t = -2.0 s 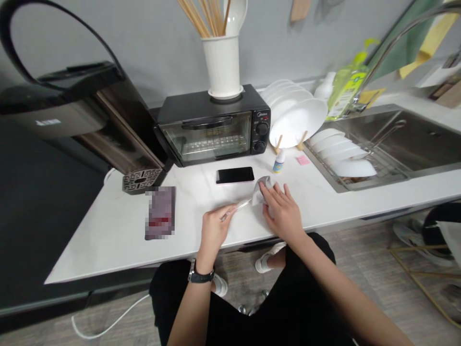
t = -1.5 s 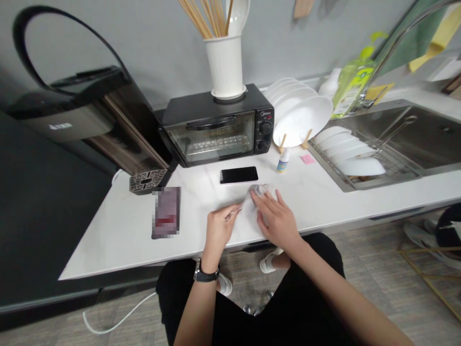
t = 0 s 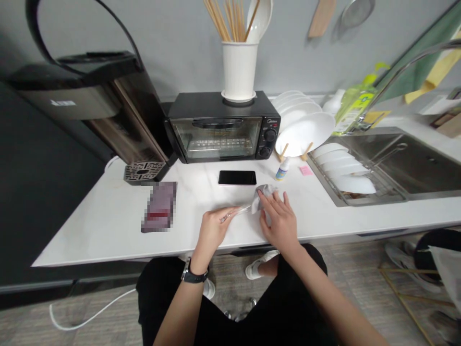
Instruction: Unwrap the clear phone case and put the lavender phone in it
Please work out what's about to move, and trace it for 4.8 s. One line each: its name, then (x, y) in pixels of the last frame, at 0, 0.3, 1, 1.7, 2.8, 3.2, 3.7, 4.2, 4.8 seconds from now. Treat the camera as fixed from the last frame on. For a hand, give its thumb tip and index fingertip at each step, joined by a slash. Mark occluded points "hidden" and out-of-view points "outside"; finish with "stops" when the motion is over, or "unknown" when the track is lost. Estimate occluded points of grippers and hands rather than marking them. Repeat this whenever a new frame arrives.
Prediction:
clear phone case: (244, 209) (243, 207) (241, 203) (246, 207) (247, 208) (250, 208) (252, 206) (253, 206) (247, 208)
light grey cleaning wipe: (261, 196) (228, 214) (247, 204) (267, 195) (270, 196) (234, 213) (235, 212) (246, 209) (268, 199)
right hand: (267, 214)/(260, 194) (237, 232)/(226, 213) (256, 223)/(247, 203) (272, 213)/(269, 193) (271, 217)/(267, 197) (243, 232)/(233, 213) (245, 230)/(237, 210) (256, 226)/(247, 208) (264, 220)/(260, 200)

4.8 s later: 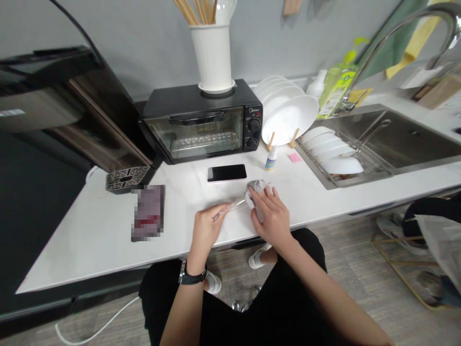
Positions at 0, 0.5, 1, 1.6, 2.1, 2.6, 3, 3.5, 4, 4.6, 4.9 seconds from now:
clear phone case: (236, 204) (230, 206) (231, 199) (237, 194) (232, 197) (234, 201) stops
light grey cleaning wipe: (256, 192) (242, 197) (303, 176) (250, 196) (231, 203) (239, 202) (228, 220) (235, 204) (242, 202) (247, 197) (247, 197)
left hand: (227, 213)/(233, 208) (224, 214)/(230, 213) (222, 208)/(220, 197) (236, 207)/(242, 207) (231, 208)/(236, 212) unknown
right hand: (253, 214)/(247, 194) (244, 217)/(238, 197) (312, 188)/(306, 173) (254, 230)/(242, 206) (247, 231)/(227, 216) (251, 228)/(234, 211) (245, 244)/(224, 239) (249, 231)/(234, 210) (254, 225)/(244, 203) stops

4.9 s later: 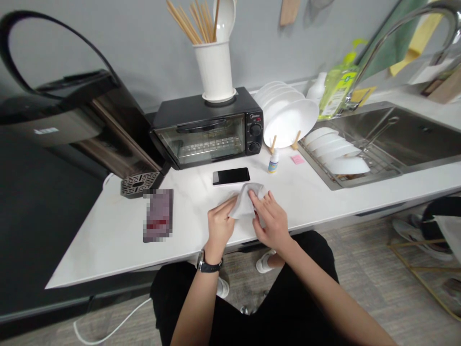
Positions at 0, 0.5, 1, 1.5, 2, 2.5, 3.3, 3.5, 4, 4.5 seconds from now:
light grey cleaning wipe: (248, 199) (233, 214) (247, 200) (233, 214) (249, 198) (234, 210) (242, 202) (247, 198) (236, 211) (242, 205)

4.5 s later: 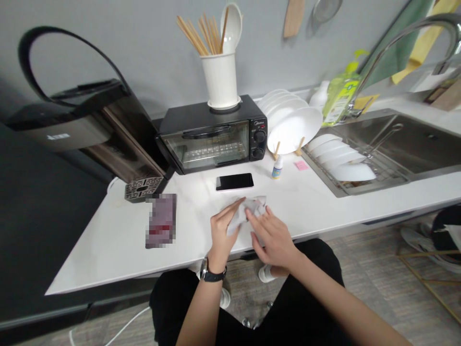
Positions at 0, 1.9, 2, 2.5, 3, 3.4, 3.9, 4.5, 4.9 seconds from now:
light grey cleaning wipe: (249, 210) (280, 218) (288, 210) (274, 204) (253, 209) (232, 230) (243, 213) (260, 210) (228, 219)
left hand: (241, 217)/(248, 203) (244, 208)/(231, 191) (246, 211)/(233, 191) (248, 237)/(234, 208) (236, 239)/(224, 208) (237, 238)/(216, 206) (237, 235)/(217, 206) (240, 236)/(218, 206) (232, 235)/(216, 207)
right hand: (257, 237)/(250, 211) (291, 219)/(285, 203) (297, 211)/(291, 199) (280, 202)/(271, 196) (257, 216)/(248, 203) (245, 248)/(233, 232) (235, 236)/(243, 208) (258, 228)/(256, 207) (228, 240)/(224, 220)

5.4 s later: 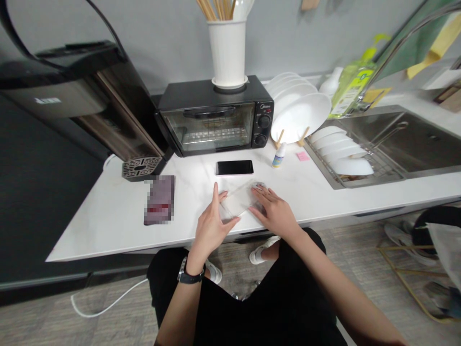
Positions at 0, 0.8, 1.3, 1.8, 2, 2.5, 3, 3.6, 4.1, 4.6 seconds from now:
light grey cleaning wipe: (258, 192) (262, 194) (233, 207) (229, 207) (228, 208) (230, 206) (236, 196) (255, 199) (259, 191) (237, 214)
right hand: (256, 208)/(255, 189) (260, 207)/(259, 190) (238, 219)/(230, 204) (234, 212)/(235, 191) (232, 223)/(226, 206) (233, 216)/(232, 197) (235, 209)/(237, 187) (258, 200)/(249, 198) (263, 199)/(254, 186) (243, 228)/(233, 210)

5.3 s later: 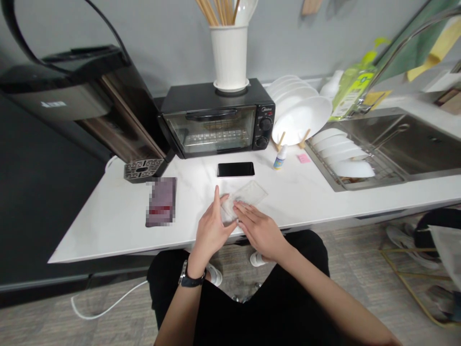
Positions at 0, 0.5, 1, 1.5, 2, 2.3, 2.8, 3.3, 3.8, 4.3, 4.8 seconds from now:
light grey cleaning wipe: (238, 209) (243, 194) (258, 196) (233, 210) (243, 192) (234, 213) (236, 195) (257, 187) (232, 211) (237, 194) (260, 189)
right hand: (247, 227)/(237, 209) (241, 208)/(244, 189) (260, 212)/(256, 194) (241, 230)/(232, 213) (246, 209)/(244, 190) (244, 230)/(233, 213) (237, 214)/(235, 196) (261, 205)/(255, 190) (243, 231)/(232, 214) (239, 212)/(234, 196) (266, 208)/(258, 192)

